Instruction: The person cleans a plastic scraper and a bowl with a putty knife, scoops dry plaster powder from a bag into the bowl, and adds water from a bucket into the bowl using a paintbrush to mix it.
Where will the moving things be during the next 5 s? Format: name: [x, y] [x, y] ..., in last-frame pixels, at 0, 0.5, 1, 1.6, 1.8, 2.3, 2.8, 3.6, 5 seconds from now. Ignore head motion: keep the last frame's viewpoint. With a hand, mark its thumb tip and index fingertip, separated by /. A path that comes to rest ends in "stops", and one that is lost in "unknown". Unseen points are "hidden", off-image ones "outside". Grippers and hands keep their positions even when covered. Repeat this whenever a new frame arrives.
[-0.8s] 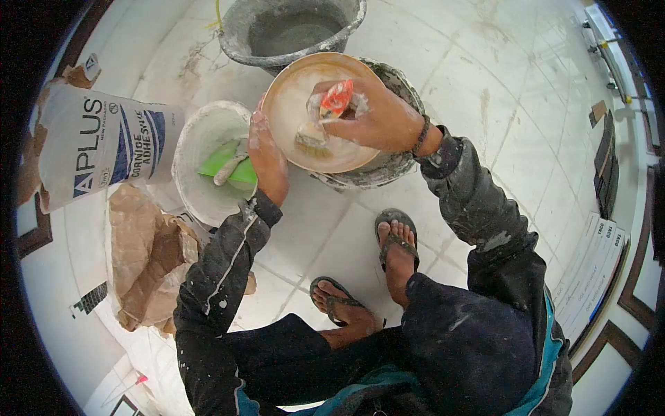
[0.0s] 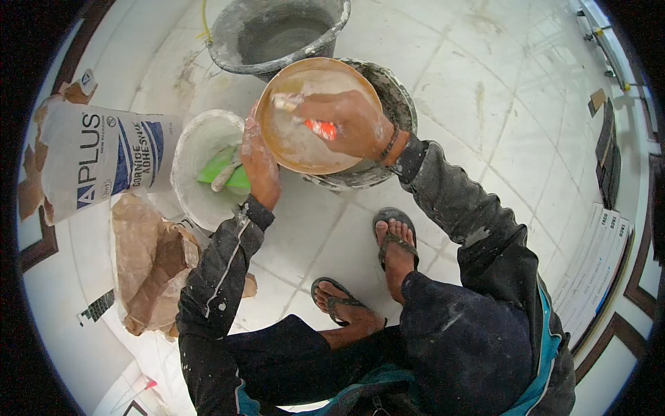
orange plastic bowl: [318, 115] [316, 119] [315, 114] [316, 113] [317, 113] [327, 103] [343, 166] [331, 185] [278, 16]
paintbrush with red-orange handle: [306, 116] [355, 141] [328, 69] [358, 122] [333, 118] [436, 117] [434, 130] [430, 129] [397, 142]
left hand: [253, 123]/[260, 106] [255, 123]/[262, 108] [251, 121]/[262, 102] [257, 122]/[260, 105] [264, 121]/[260, 102] [285, 130]/[254, 91] [302, 185]/[316, 168] [299, 210]/[307, 196] [262, 11]/outside
right hand: [316, 129]/[294, 113] [363, 153]/[339, 133] [327, 87]/[319, 68] [360, 134]/[351, 114] [338, 129]/[331, 109] [432, 125]/[432, 113] [432, 139]/[434, 128] [427, 134]/[428, 121] [407, 166]/[404, 138]

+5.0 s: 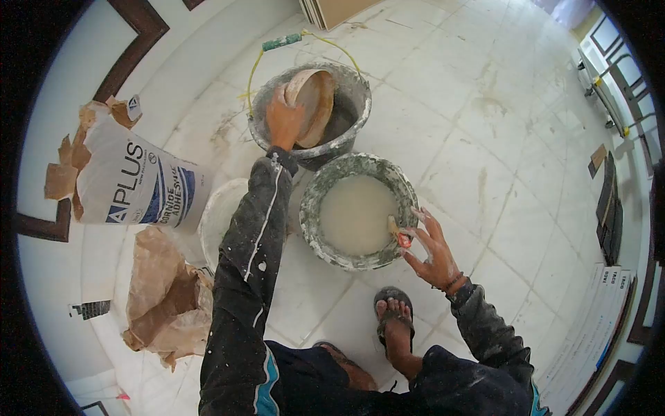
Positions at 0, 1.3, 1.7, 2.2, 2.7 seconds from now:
left hand: [298, 99]/[286, 82] [276, 113]/[275, 103] [290, 110]/[281, 105] [297, 113]/[283, 108] [297, 114]/[297, 111]

